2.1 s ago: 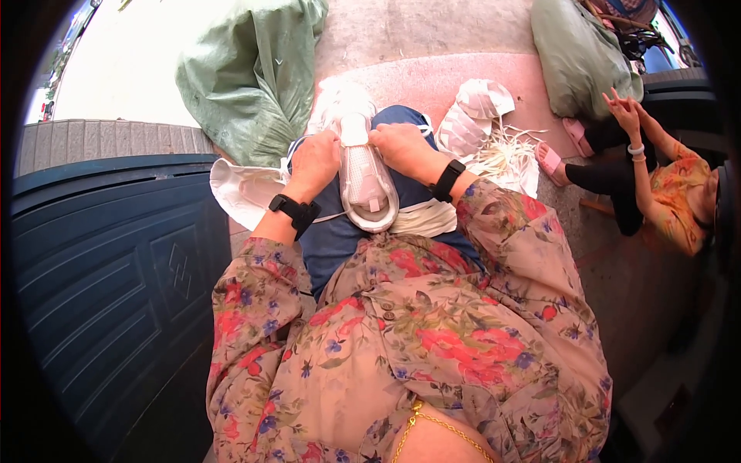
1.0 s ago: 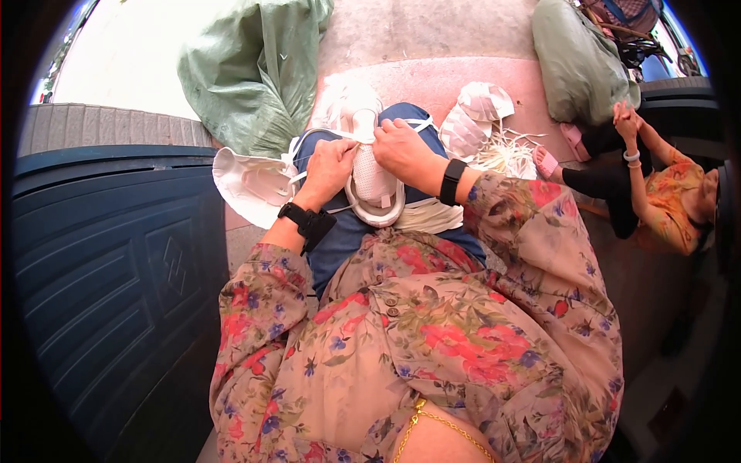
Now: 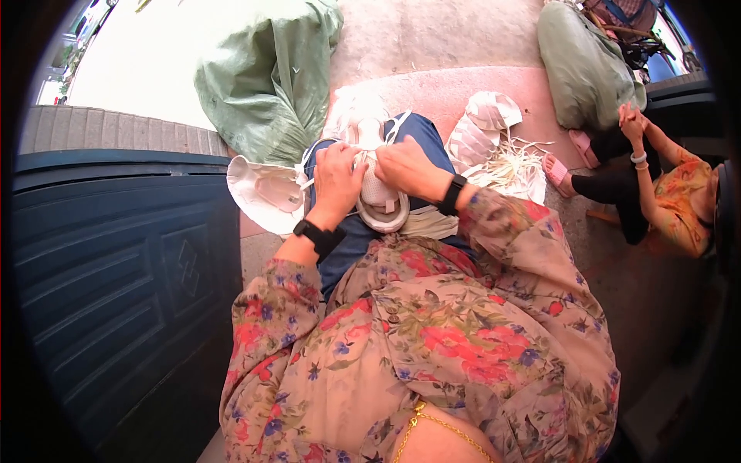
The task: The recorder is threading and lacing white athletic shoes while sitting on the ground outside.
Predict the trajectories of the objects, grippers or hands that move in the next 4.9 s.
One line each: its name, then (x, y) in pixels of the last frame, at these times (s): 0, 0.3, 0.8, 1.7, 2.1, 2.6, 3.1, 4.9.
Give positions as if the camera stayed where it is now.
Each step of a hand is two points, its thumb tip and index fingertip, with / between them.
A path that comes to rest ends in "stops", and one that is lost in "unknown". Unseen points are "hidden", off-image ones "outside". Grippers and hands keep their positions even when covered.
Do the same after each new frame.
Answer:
white flat shoelace: (369, 152) (389, 145) (387, 147) (374, 147) (390, 149) (411, 140) (416, 136) hidden
left hand: (363, 167)/(360, 151) (394, 167)/(390, 162) (390, 154)/(389, 154) (329, 136)/(332, 124) (355, 127)/(355, 116) (389, 136)/(392, 129) (387, 143)/(394, 124) (383, 142)/(379, 135)
right hand: (380, 168)/(388, 166) (405, 144)/(400, 146) (396, 146)/(386, 142) (413, 65)/(399, 69) (468, 25)/(449, 27) outside unknown

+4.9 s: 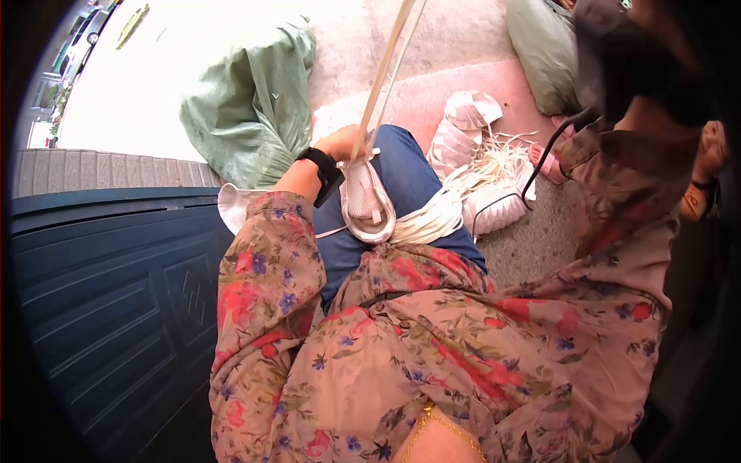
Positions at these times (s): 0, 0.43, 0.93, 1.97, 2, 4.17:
white flat shoelace: hidden (359, 154) (349, 166) (354, 165) (354, 165) (373, 165)
left hand: (367, 155)/(363, 149) (355, 143)/(357, 138) (98, 218)/(100, 229) (336, 179)/(336, 182) (336, 178)/(336, 181) (345, 145)/(346, 139)

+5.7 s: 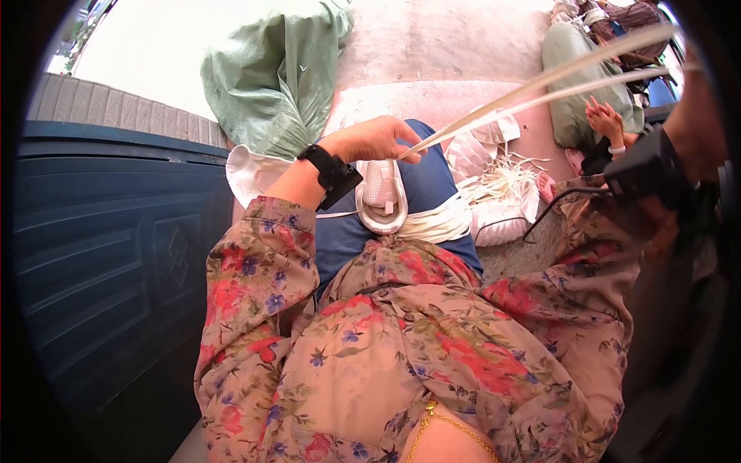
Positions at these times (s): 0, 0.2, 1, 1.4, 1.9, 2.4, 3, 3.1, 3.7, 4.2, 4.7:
white flat shoelace: (403, 155) (391, 145) (378, 162) (374, 159) (376, 157) (376, 159) (381, 160) stops
left hand: (410, 156)/(411, 148) (306, 76)/(313, 84) (356, 162)/(358, 168) (354, 173)/(356, 173) (351, 170)/(351, 171) (358, 169)/(353, 171) (363, 174)/(362, 172) (363, 176)/(365, 174) (379, 165)/(376, 162) (374, 175)/(371, 174) (377, 171)/(376, 150)

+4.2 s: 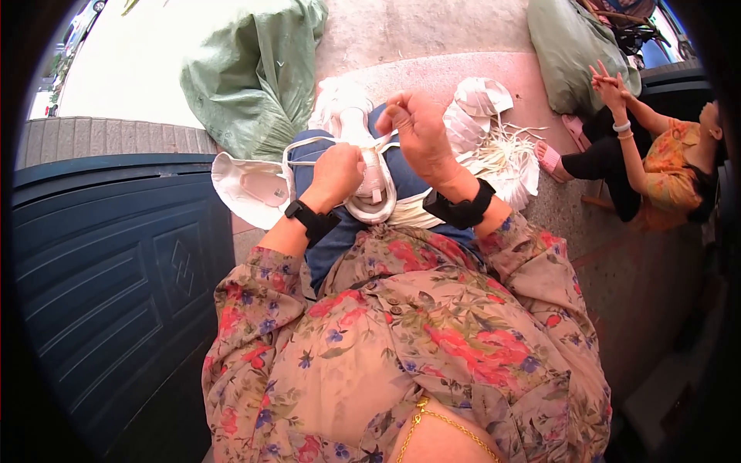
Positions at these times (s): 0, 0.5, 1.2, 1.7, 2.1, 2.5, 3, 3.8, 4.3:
white flat shoelace: (370, 147) (368, 148) (368, 144) (364, 146) (361, 148) (358, 148) (362, 146) (344, 158) (355, 151)
left hand: (359, 164)/(357, 162) (362, 159)/(359, 138) (364, 160)/(356, 134) (358, 173)/(360, 167) (361, 179)/(358, 172) (360, 180)/(363, 173) (353, 162)/(361, 143) (137, 192)/(141, 183) (297, 139)/(289, 108)
right hand: (389, 112)/(389, 111) (389, 173)/(382, 149) (384, 144)/(384, 130) (387, 133)/(388, 134) (379, 156)/(379, 155) (374, 153)/(369, 146) (380, 147)/(376, 143) (382, 144)/(380, 141) (381, 163)/(394, 169)

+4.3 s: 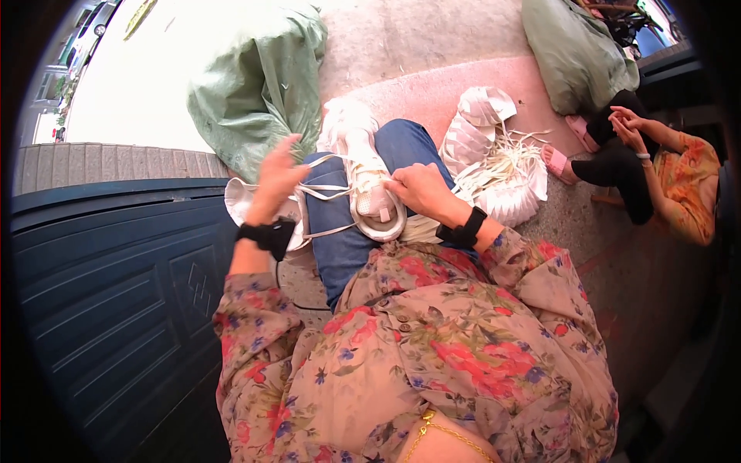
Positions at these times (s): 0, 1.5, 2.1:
left hand: (305, 165)/(296, 135) (246, 165)/(248, 166) (343, 194)/(343, 194)
right hand: (388, 183)/(401, 188) (432, 187)/(425, 180) (403, 177)/(401, 174)

